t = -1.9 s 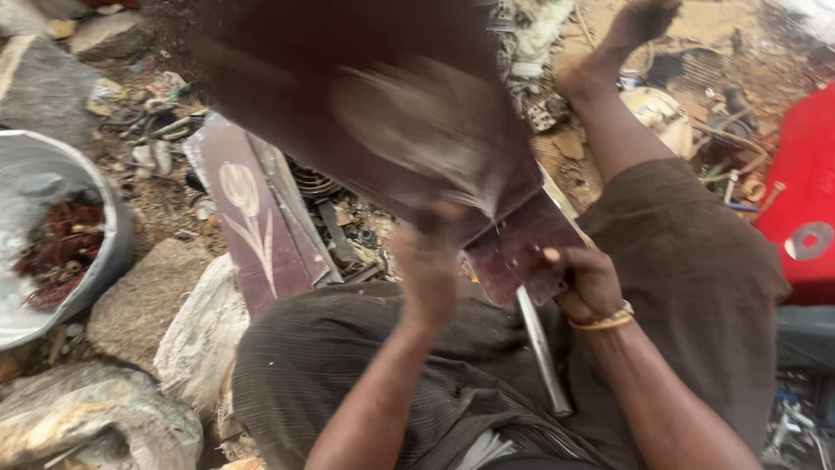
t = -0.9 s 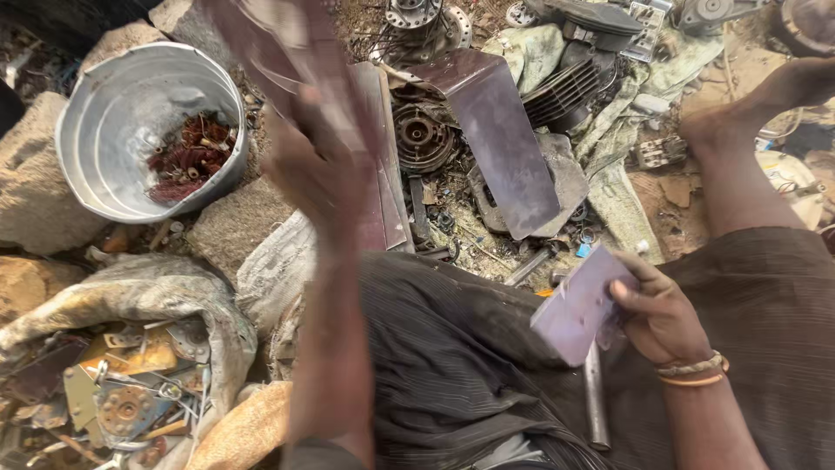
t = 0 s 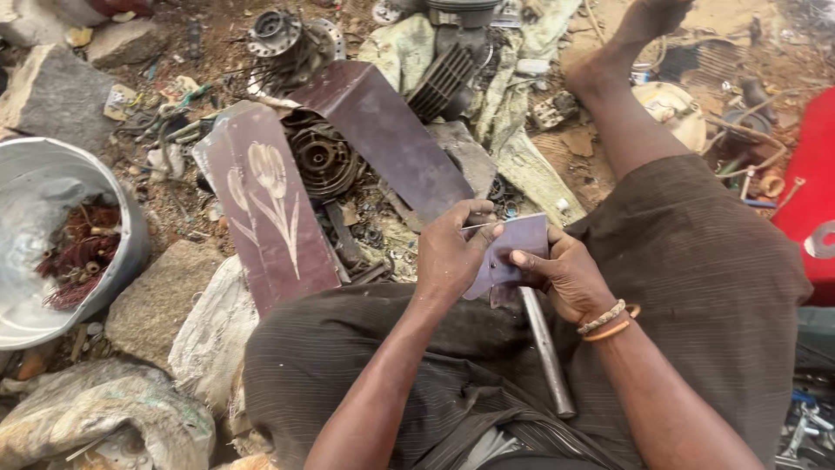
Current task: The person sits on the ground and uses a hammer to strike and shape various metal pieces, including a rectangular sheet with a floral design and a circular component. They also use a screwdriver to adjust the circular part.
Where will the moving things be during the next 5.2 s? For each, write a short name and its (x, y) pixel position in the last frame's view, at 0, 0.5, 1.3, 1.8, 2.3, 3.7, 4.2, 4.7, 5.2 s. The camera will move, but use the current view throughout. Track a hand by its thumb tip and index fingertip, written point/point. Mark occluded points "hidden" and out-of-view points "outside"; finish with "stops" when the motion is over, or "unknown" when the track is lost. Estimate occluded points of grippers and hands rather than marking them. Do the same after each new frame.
small maroon sheet metal piece: (511, 253) (506, 287) (521, 220) (514, 247) (505, 263) (523, 240) (530, 257) (530, 244) (566, 230)
left hand: (506, 229)/(496, 209) (467, 224)/(509, 241) (497, 205)/(481, 189) (520, 219)/(493, 207) (448, 197)/(493, 226) (515, 233)/(500, 209) (494, 230)/(503, 240) (496, 210)/(507, 213) (543, 241)/(551, 220)
right hand: (518, 255)/(515, 234) (506, 291)/(497, 252) (512, 235)/(523, 217) (502, 280)/(495, 272) (518, 280)/(498, 258) (515, 276)/(508, 264) (518, 278)/(510, 249) (548, 262)/(536, 235) (608, 219)/(577, 218)

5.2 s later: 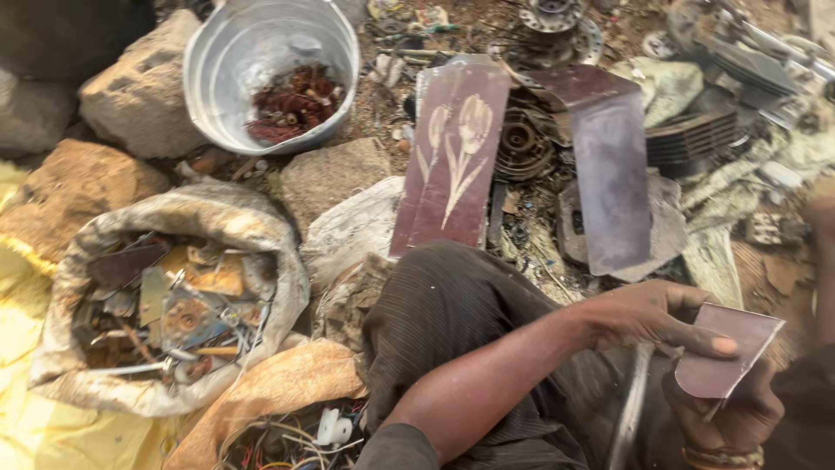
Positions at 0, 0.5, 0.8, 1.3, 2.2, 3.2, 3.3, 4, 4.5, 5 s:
small maroon sheet metal piece: (725, 350) (739, 338) (701, 331) (705, 324) (651, 338) (638, 373) (638, 369) (613, 383) (618, 373) (636, 362)
left hand: (717, 346)/(719, 331) (653, 319)/(662, 309) (434, 223)/(436, 196) (522, 174)/(511, 157) (695, 295)/(655, 304) (679, 298)/(687, 309) (678, 288)/(705, 299) (655, 303)/(660, 302) (651, 293)/(657, 295) (672, 297)/(684, 294)
right hand: (775, 368)/(735, 345) (744, 336)/(721, 324) (700, 328)/(688, 311) (681, 318)/(657, 292) (667, 324)/(658, 328) (652, 342)/(630, 350) (660, 344)/(643, 334) (624, 358)/(606, 351) (643, 349)/(624, 345) (664, 339)/(642, 337)

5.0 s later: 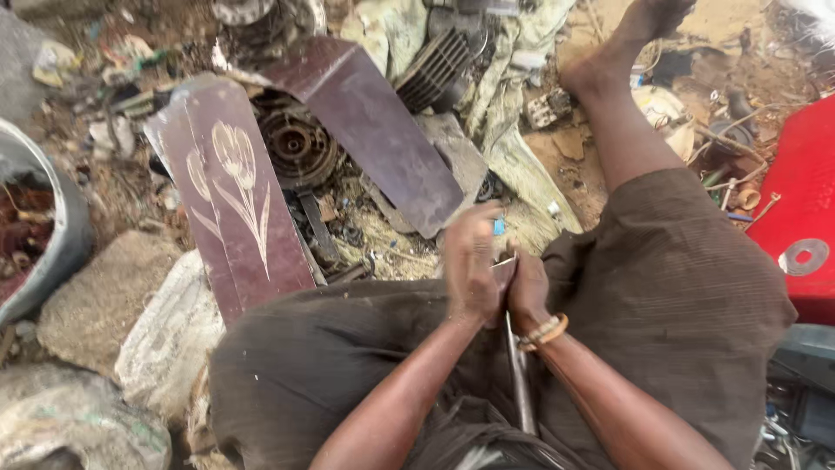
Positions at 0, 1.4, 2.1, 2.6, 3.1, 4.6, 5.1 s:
small maroon sheet metal piece: (501, 285) (537, 250) hidden hidden hidden hidden hidden
bent plain purple fan blade: (378, 134) (378, 134) (378, 134) (378, 134) (378, 134) (550, 80) (537, 29)
left hand: (482, 227)/(498, 211) (522, 231)/(521, 226) (419, 129)/(418, 136) (426, 147)/(422, 115) unknown
right hand: (519, 245)/(504, 251) (541, 214)/(523, 212) (486, 182)/(483, 178) (458, 188)/(453, 186) (482, 224)/(474, 223) (553, 178)/(561, 163) (553, 84)/(573, 71)

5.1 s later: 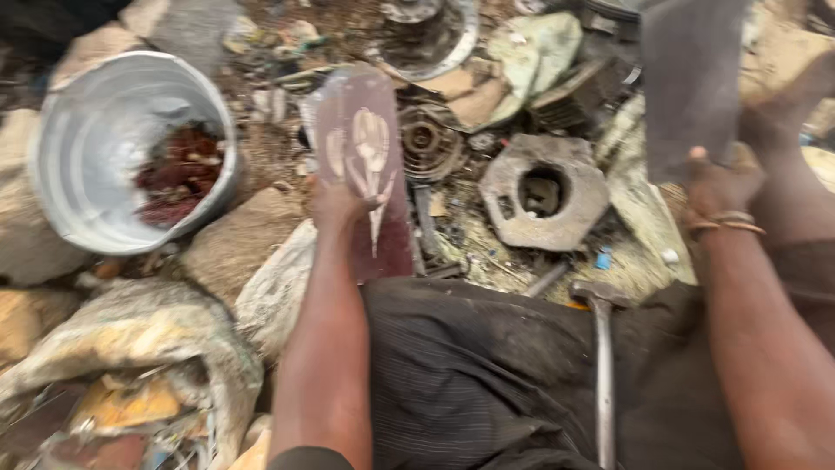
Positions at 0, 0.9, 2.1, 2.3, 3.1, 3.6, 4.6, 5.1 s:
maroon fan blade with tulip design: (368, 170) (644, 180) (535, 199) (528, 200) (529, 212) (529, 209) outside hidden
maroon fan blade with tulip design: (331, 159) (331, 159) (331, 159) (331, 159) (331, 159) (331, 159) (331, 159) (365, 190)
hammer with steel handle: (604, 372) (604, 372) (606, 374) (604, 375) (612, 259) (622, 254) (637, 303) (595, 337)
left hand: (386, 203)/(336, 182) (516, 161)/(469, 128) (502, 181)/(495, 191) (493, 186)/(485, 201) (489, 196)/(475, 202) (491, 198)/(475, 200) outside (379, 145)/(364, 147)
right hand: (693, 135)/(719, 125) (739, 200)/(752, 176) (586, 366)/(613, 334) (587, 352)/(595, 338) (597, 285)/(602, 293) (602, 280)/(613, 295) (607, 266)/(587, 283) (589, 344)/(602, 354)

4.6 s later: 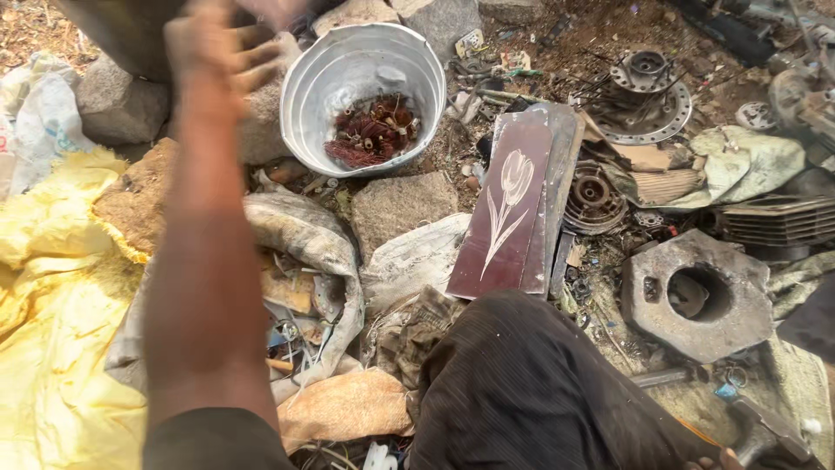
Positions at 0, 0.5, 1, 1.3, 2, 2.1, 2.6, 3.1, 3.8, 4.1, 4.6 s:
maroon fan blade with tulip design: (506, 205) (515, 213) (521, 196) (727, 337) (688, 323) (685, 320) (699, 307) (698, 306) (679, 311) (684, 295) (623, 240)
hammer with steel handle: (750, 450) (681, 460) (688, 458) (695, 467) (695, 467) (695, 467) (695, 467) outside (787, 398) (763, 418) (767, 460)
left hand: outside/(282, 27) (548, 181)/(530, 177) (514, 176)/(500, 164) (737, 293)/(753, 288) (638, 274)/(621, 303) (629, 266)/(622, 291) (663, 276)/(630, 290) (665, 273)/(625, 286) (639, 269)/(626, 269) (636, 257)/(619, 256) (589, 179)/(567, 185)
right hand: (717, 398)/(686, 404) (666, 463)/outside (700, 434)/(698, 437) (833, 421)/outside (755, 359)/(755, 341) (694, 346)/(680, 300) (692, 428)/(757, 442) (729, 443)/(727, 440) (743, 412)/(733, 427) (720, 419)/(716, 451) (732, 425)/(713, 414)

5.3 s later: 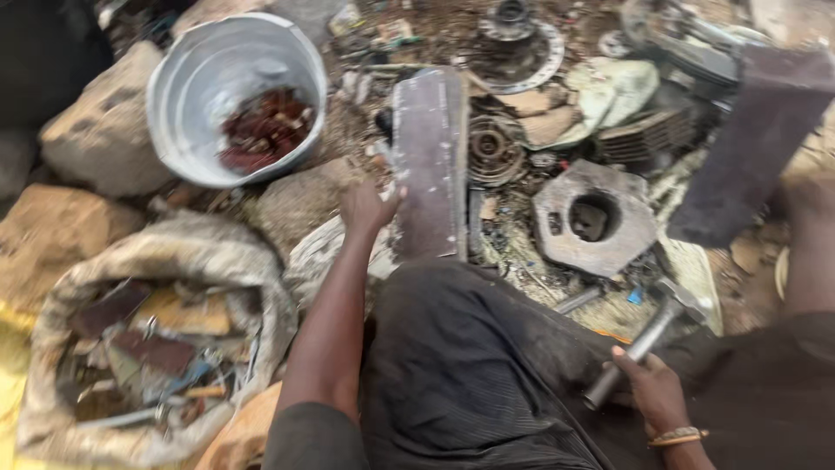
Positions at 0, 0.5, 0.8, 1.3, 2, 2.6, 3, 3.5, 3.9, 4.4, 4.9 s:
maroon fan blade with white speckles: (425, 163) (478, 149) (716, 155) (725, 280) (620, 213) (625, 218) (618, 214) (612, 202) (594, 213) hidden hidden
hammer with steel handle: (639, 346) (621, 339) (625, 342) (625, 342) (625, 342) (694, 365) outside (667, 329) (649, 353) (645, 335) (625, 344)
left hand: (405, 186)/(373, 189) (417, 191)/(388, 173) (532, 181)/(540, 170) (579, 235)/(562, 219) (564, 211)/(551, 215) (564, 203)/(548, 208) (562, 204)/(548, 215) (542, 199)/(532, 207) (571, 185)/(564, 184) (100, 29)/(123, 31) (425, 225)/(382, 203)
right hand: (616, 351)/(614, 357) (609, 352)/(618, 354) (701, 318)/(705, 296) (753, 320)/(783, 319) (620, 308)/(678, 285) (681, 340)/(683, 334) (726, 319)/(742, 323) (641, 328)/(648, 344) (644, 333)/(626, 333) (613, 291)/(600, 298) (617, 347)/(644, 353)

